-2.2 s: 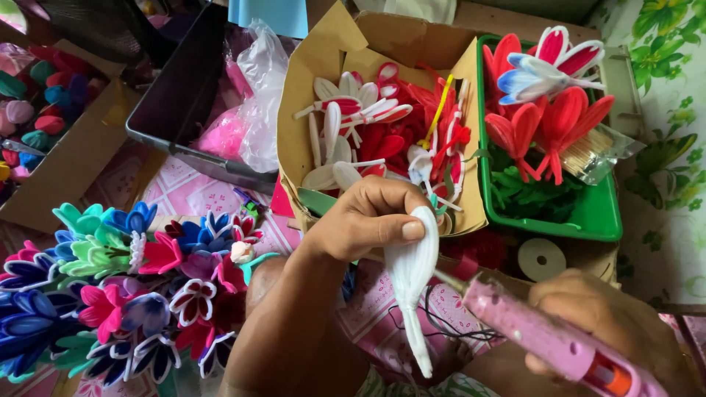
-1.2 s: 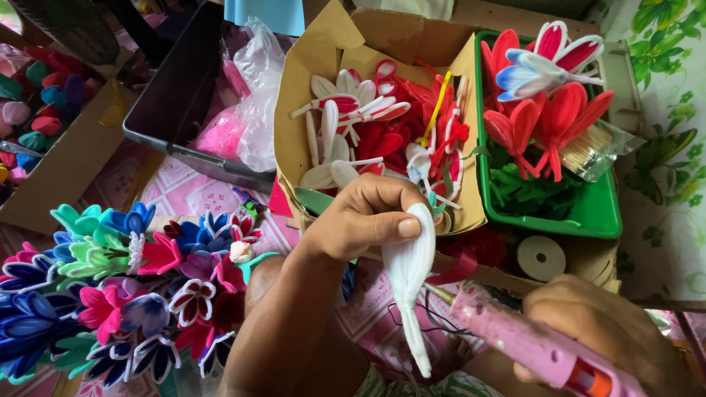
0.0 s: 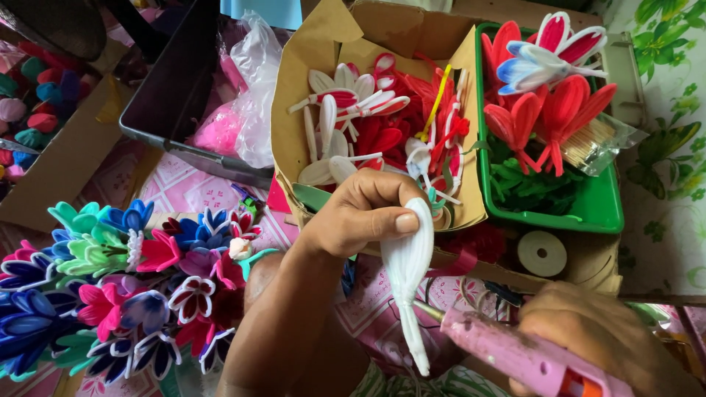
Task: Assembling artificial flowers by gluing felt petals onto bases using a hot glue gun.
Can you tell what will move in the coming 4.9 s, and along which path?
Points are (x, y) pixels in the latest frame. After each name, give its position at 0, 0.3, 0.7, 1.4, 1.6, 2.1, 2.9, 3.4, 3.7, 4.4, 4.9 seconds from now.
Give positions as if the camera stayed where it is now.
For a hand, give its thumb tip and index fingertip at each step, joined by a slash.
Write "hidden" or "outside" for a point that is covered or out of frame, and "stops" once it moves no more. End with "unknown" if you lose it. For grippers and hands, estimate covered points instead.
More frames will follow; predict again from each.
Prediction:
pink hot glue gun: (529, 360) (531, 356) (526, 361) (535, 349) (541, 347) (558, 340) (630, 245) hidden hidden hidden hidden
white felt petal cluster: (407, 258) (407, 257) (406, 257) (407, 258) (406, 258) (409, 263) (414, 272) (374, 262) (380, 250) (386, 238) (399, 221)
white and blue felt petal: (417, 158) (417, 158) (417, 158) (417, 158) (417, 158) (417, 158) (417, 158) (417, 158) (420, 151) (427, 133) (473, 138)
left hand: (409, 223)/(424, 220) (410, 224)/(424, 221) (409, 223)/(424, 220) (410, 224)/(420, 222) (409, 225)/(421, 221) (411, 230)/(419, 228) (411, 238)/(411, 248) (370, 229)/(373, 237) (375, 220)/(378, 221) (380, 202)/(385, 206) (386, 189)/(392, 190)
right hand: (506, 372)/(519, 336) (504, 372)/(521, 330) (504, 382)/(516, 336) (506, 378)/(521, 332) (514, 377)/(524, 327) (536, 379)/(540, 310) (640, 238)/(646, 219) (532, 167)/(527, 146) (424, 167)/(433, 161) (453, 149)/(445, 144) (481, 165)/(476, 141)

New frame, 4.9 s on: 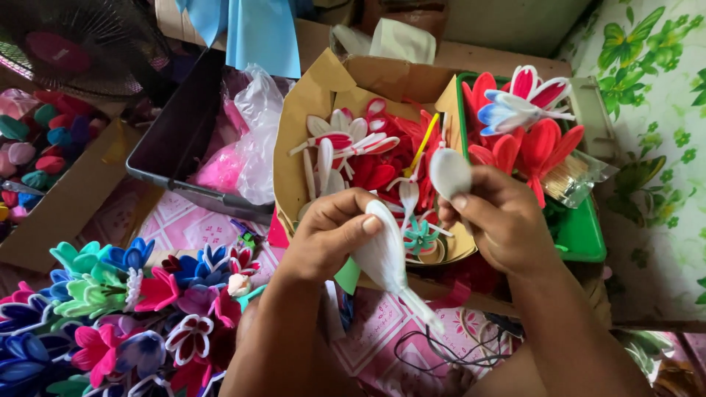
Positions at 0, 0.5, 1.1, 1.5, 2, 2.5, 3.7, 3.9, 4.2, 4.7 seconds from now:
white felt petal cluster: (384, 251) (400, 237) (405, 236) (407, 237) (407, 237) (408, 238) (411, 239) (415, 232) (405, 189) (393, 158)
white and blue felt petal: (450, 174) (471, 234) (451, 224) (450, 223) (453, 227) (451, 226) (450, 225) (455, 219) (443, 168) (424, 144)
left hand: (371, 222)/(377, 223) (389, 214)/(395, 212) (397, 218)/(400, 213) (400, 219)/(403, 214) (402, 215)/(406, 213) (405, 218)/(408, 214) (411, 217)/(412, 213) (415, 212)/(416, 208) (404, 165)/(406, 166) (389, 136)/(391, 138)
right hand: (458, 199)/(452, 177) (472, 264)/(461, 246) (447, 254)/(448, 241) (442, 250)/(448, 240) (441, 248)/(449, 247) (442, 250)/(447, 249) (442, 253)/(445, 249) (442, 246)/(448, 240) (435, 200)/(442, 193) (424, 170)/(431, 167)

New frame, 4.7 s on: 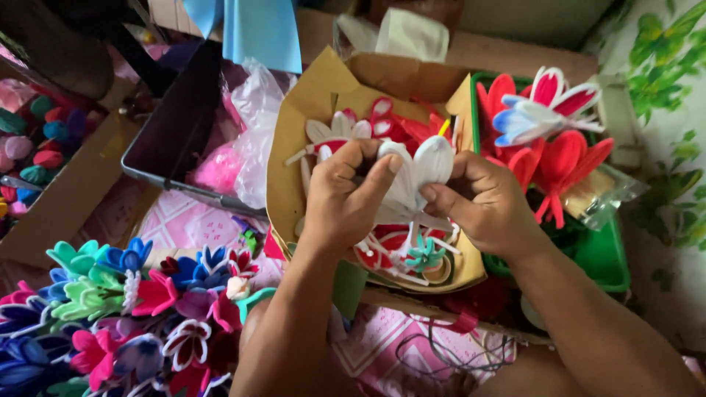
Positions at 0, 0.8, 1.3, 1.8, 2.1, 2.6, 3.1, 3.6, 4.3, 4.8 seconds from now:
white and blue felt petal: (432, 163) (428, 170) (429, 173) (432, 177) stops
left hand: (392, 160)/(395, 161) (395, 166)/(395, 168) (395, 167)/(394, 172) (398, 172)/(398, 173) (398, 175)/(397, 176) (399, 175)/(399, 178) (398, 175)/(398, 178) (399, 174)/(398, 177) (401, 178)/(402, 171) (404, 177)/(405, 153)

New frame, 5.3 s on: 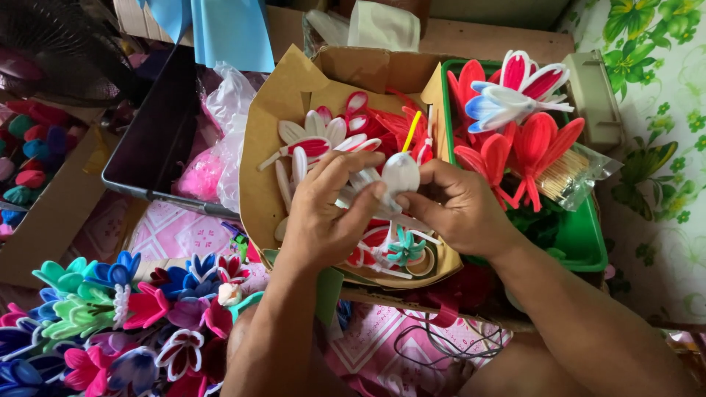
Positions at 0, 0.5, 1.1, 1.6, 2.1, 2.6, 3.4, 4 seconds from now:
pink hot glue gun: hidden hidden hidden outside (514, 361) (506, 349) (502, 342) (510, 345)
white felt petal cluster: (367, 190) (381, 194) (364, 201) (366, 225) (369, 253) (370, 259) (367, 266) (367, 276)
left hand: (383, 183)/(385, 157) (375, 184)/(371, 179) (346, 182)/(352, 182) (353, 191)/(364, 195) (356, 218)/(367, 225) (359, 222)/(371, 232) (361, 234)/(373, 240) (363, 243)/(380, 249)
right hand: (405, 206)/(405, 194) (430, 216)/(439, 177) (578, 282)/(576, 240) outside outside/(489, 334) (470, 366)/(487, 326) (468, 363)/(480, 324) (483, 374)/(485, 329)

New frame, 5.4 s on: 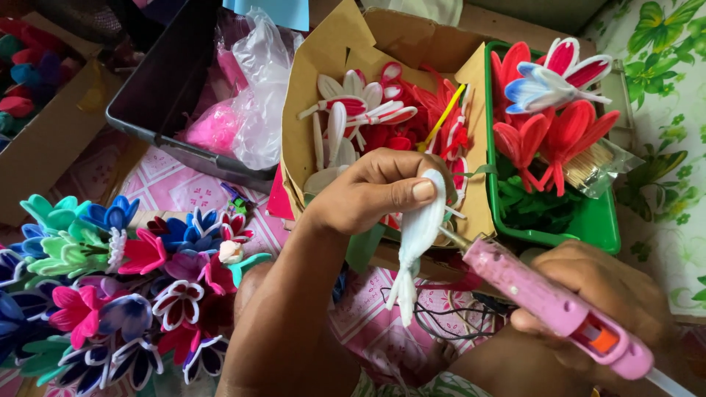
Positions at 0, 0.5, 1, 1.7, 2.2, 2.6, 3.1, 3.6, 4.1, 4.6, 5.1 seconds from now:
pink hot glue gun: (552, 302) (541, 313) (530, 318) (522, 320) (521, 321) (520, 323) (522, 322) (518, 324) (528, 319) (537, 318) (542, 317)
right hand: (509, 326)/(530, 282) (506, 328)/(523, 296) (493, 331)/(519, 293) (489, 332)/(509, 297) (487, 337)/(509, 302) (488, 338)/(507, 304) (487, 338)/(508, 307) (484, 340)/(507, 304) (490, 334)/(514, 302) (497, 330)/(518, 300) (500, 330)/(525, 298)

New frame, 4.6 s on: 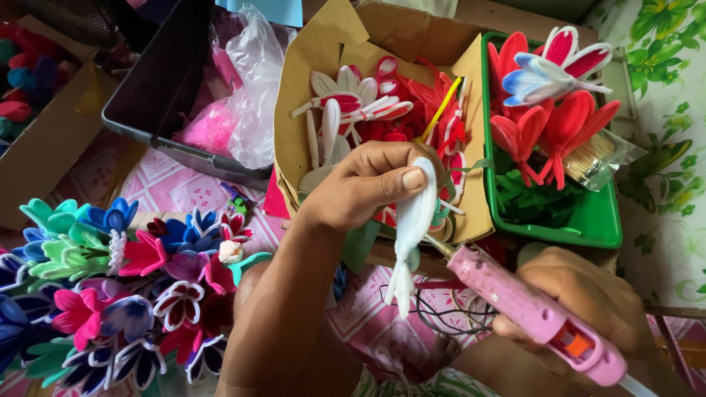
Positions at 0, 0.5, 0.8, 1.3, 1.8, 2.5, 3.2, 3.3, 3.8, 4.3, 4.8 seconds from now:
pink hot glue gun: (533, 311) (538, 309) (545, 301) (550, 298) (697, 299) hidden hidden hidden hidden hidden hidden
white felt petal cluster: (416, 211) (416, 214) (416, 216) (417, 222) (412, 215) (406, 207) (362, 181) (367, 171) (391, 170) (418, 157) (419, 162)
white and blue felt petal: hidden hidden hidden hidden hidden (449, 166) (417, 145) (414, 143) (471, 134) (516, 166) (477, 149)
left hand: (416, 178)/(428, 190) (417, 182)/(428, 191) (418, 185)/(431, 195) (421, 193)/(437, 198) (409, 181)/(418, 192) (404, 171)/(413, 185) (338, 137)/(364, 133) (344, 131)/(362, 127) (373, 127)/(385, 143) (407, 133)/(399, 150) (410, 138)/(410, 151)
right hand: (493, 324)/(514, 293) (496, 323)/(520, 291) (503, 321)/(525, 283) (507, 323)/(528, 282) (662, 311)/(687, 282) (634, 232)/(653, 214) (421, 178)/(424, 171) (428, 168)/(433, 165) (474, 145)/(468, 141) (496, 207)/(490, 184) (460, 176)/(466, 173)

